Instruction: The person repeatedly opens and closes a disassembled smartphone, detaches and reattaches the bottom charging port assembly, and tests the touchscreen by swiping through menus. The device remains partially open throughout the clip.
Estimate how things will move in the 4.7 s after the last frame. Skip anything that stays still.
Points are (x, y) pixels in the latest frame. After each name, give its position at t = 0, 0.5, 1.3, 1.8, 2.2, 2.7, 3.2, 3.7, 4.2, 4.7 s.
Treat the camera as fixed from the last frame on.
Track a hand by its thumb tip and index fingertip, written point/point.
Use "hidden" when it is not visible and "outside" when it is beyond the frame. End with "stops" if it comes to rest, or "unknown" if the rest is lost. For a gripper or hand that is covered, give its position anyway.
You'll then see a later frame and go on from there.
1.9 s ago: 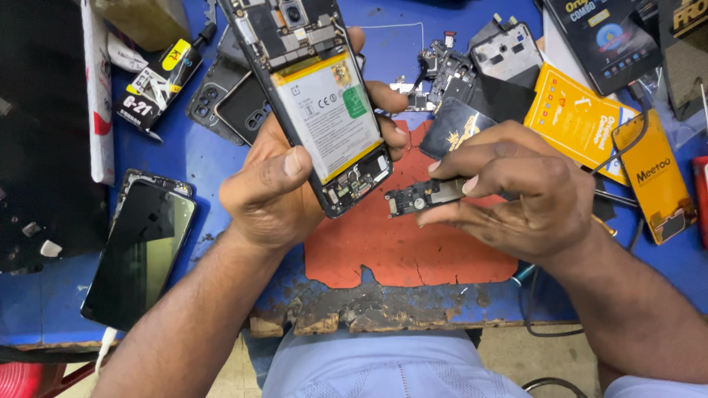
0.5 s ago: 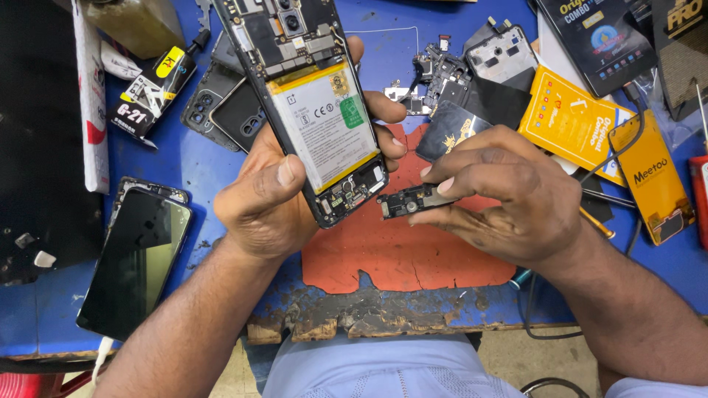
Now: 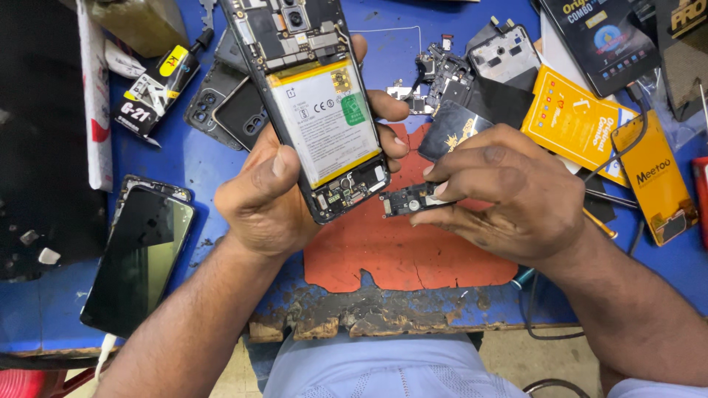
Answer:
open smartphone with exposed battery: (313, 97) (312, 77) (316, 80) (317, 84) (319, 89) (327, 92) (326, 94) (313, 97) (314, 104) (344, 121)
small black bottom speaker/port module: (418, 199) (406, 202) (398, 205) (397, 209) (396, 210) (396, 211) (395, 209) (407, 228) (453, 249) (447, 207)
left hand: (280, 157)/(352, 58) (227, 120)/(352, 79) (227, 114)/(363, 81) (228, 118)/(367, 88) (223, 121)/(384, 109) (231, 118)/(384, 105) (243, 120)/(365, 96) (263, 149)/(352, 94) (302, 162)/(345, 71) (369, 179)/(360, 75)
right hand: (411, 219)/(450, 176) (410, 219)/(433, 190) (402, 221)/(422, 196) (401, 221)/(421, 197) (401, 221)/(418, 196) (401, 222)/(418, 198) (402, 221)/(418, 199) (425, 212)/(415, 208) (438, 225)/(439, 229) (403, 216)/(408, 183)

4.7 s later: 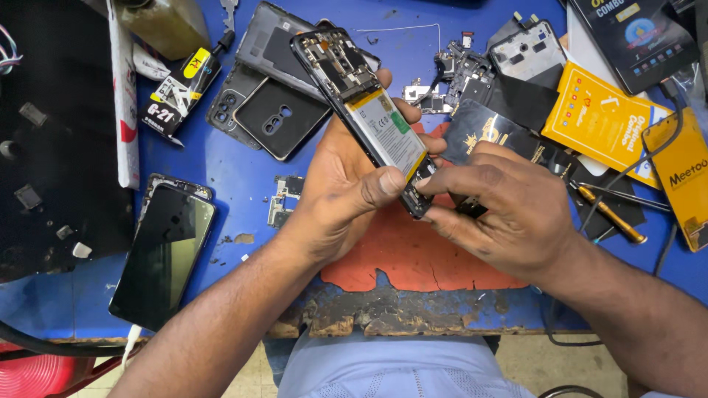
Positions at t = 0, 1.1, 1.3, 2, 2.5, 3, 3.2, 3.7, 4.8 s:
open smartphone with exposed battery: (370, 119) (366, 122) (365, 109) (391, 111) (395, 109) (396, 111) (397, 107) (384, 96) (378, 97)
small black bottom speaker/port module: (470, 207) (467, 209) (461, 204) (394, 193) (395, 192) (395, 194) (396, 189) (395, 179) (402, 177)
left hand: (395, 177)/(386, 74) (384, 184)/(386, 76) (353, 140)/(393, 90) (351, 120)/(413, 102) (347, 124)/(417, 100) (366, 143)/(417, 103) (387, 211)/(421, 100) (395, 196)/(414, 90) (398, 191)/(402, 89)
right hand: (426, 214)/(432, 182) (423, 229)/(432, 189) (458, 185)/(459, 160) (423, 217)/(419, 188) (422, 208)/(410, 189) (434, 205)/(405, 192) (441, 206)/(407, 190) (451, 191)/(401, 184) (431, 176)/(459, 142)

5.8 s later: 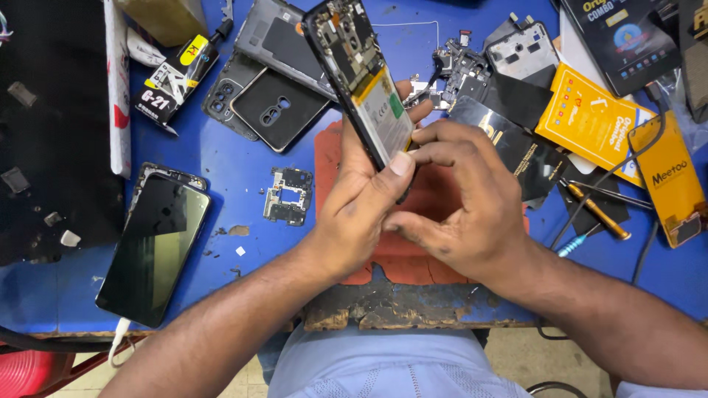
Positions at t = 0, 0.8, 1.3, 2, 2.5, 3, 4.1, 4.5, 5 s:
open smartphone with exposed battery: (365, 102) (416, 88) (402, 104) (407, 98) (409, 100) (409, 100) (406, 100) stops
left hand: (404, 160)/(381, 86) (410, 155)/(382, 75) (402, 166)/(373, 63) (400, 163)/(382, 60) (399, 168)/(379, 57) (395, 134)/(393, 66) (397, 148)/(386, 62) (397, 172)/(389, 70) (405, 163)/(383, 68)
right hand: (381, 221)/(420, 151) (502, 138)/(430, 120) (490, 150)/(422, 130) (498, 147)/(422, 129) (500, 149)/(421, 132) (501, 151)/(427, 130) (501, 149)/(425, 131) (499, 152)/(424, 129) (499, 155)/(420, 134)

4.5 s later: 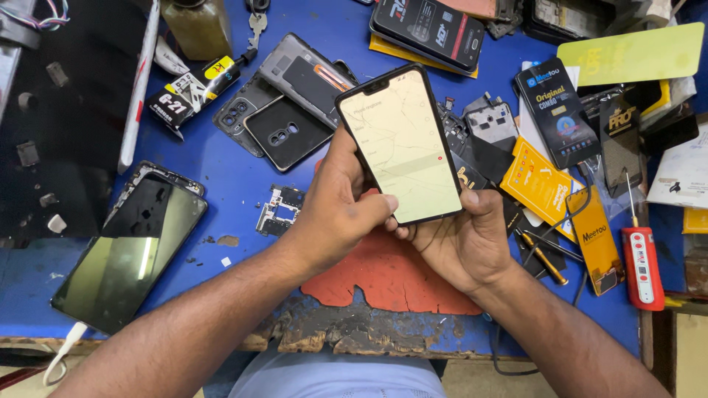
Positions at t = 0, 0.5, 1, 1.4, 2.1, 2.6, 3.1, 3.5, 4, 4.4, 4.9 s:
open smartphone with exposed battery: (400, 145) (399, 146) (399, 146) (399, 144) (398, 143) (399, 143) (400, 143) (379, 161) (379, 164) stops
small black bottom speaker/port module: hidden hidden hidden hidden hidden hidden hidden (435, 206) (447, 197) (449, 202) (446, 205)
left hand: (391, 198)/(390, 119) (397, 192)/(386, 117) (392, 198)/(388, 120) (389, 200)/(386, 116) (394, 170)/(393, 126) (397, 182)/(389, 120) (400, 189)/(391, 125) (419, 212)/(383, 114) (425, 233)/(392, 111) (426, 240)/(397, 122) (422, 231)/(395, 119)
right hand: (470, 189)/(409, 169) (469, 192)/(406, 172) (469, 192)/(403, 174) (469, 193)/(404, 174) (470, 193)/(407, 172) (470, 190)/(409, 171) (471, 191)/(406, 169) (419, 231)/(440, 205) (420, 242)/(455, 176) (420, 245)/(455, 187) (418, 238)/(454, 188)

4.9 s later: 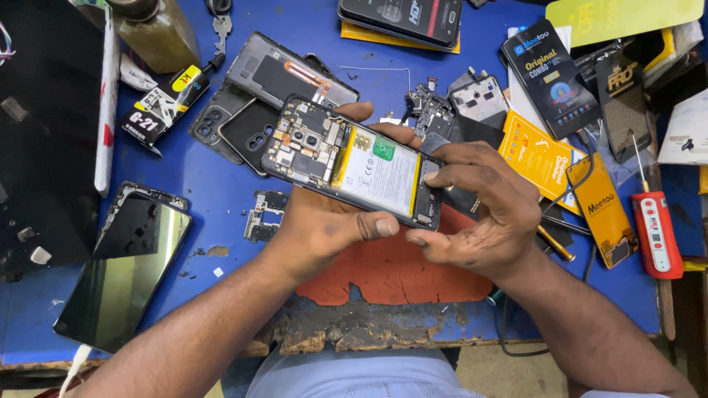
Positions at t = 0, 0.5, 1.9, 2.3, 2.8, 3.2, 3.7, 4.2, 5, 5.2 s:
open smartphone with exposed battery: (354, 163) (348, 155) (361, 165) (360, 169) (361, 171) (351, 154) (381, 115) (384, 121) (394, 126) (394, 124)
left hand: (396, 228)/(366, 107) (381, 207)/(363, 103) (396, 242)/(378, 118) (395, 243)/(378, 120) (398, 240)/(376, 118) (393, 207)/(357, 108) (361, 145)/(369, 107) (340, 135)/(368, 107) (361, 155)/(382, 115) (361, 153)/(379, 111)
right hand: (404, 232)/(438, 175) (398, 237)/(432, 166) (407, 225)/(441, 173) (410, 226)/(444, 173) (409, 226)/(440, 172) (399, 224)/(419, 167) (431, 169)/(411, 150) (415, 196)/(405, 148) (406, 194)/(413, 146) (409, 193)/(414, 143)

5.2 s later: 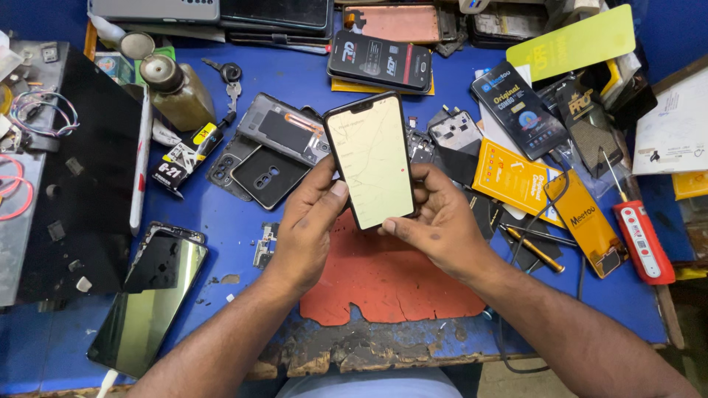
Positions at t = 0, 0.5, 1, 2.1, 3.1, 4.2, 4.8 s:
open smartphone with exposed battery: (371, 160) (367, 161) (378, 177) stops
left hand: (341, 184)/(357, 151) (337, 182)/(357, 152) (345, 188)/(370, 164) (344, 187)/(369, 167) (362, 209)/(366, 170) (357, 219)/(366, 172) (356, 220)/(367, 171)
right hand: (390, 219)/(392, 176) (397, 222)/(391, 177) (401, 207)/(386, 188) (404, 227)/(385, 186) stops

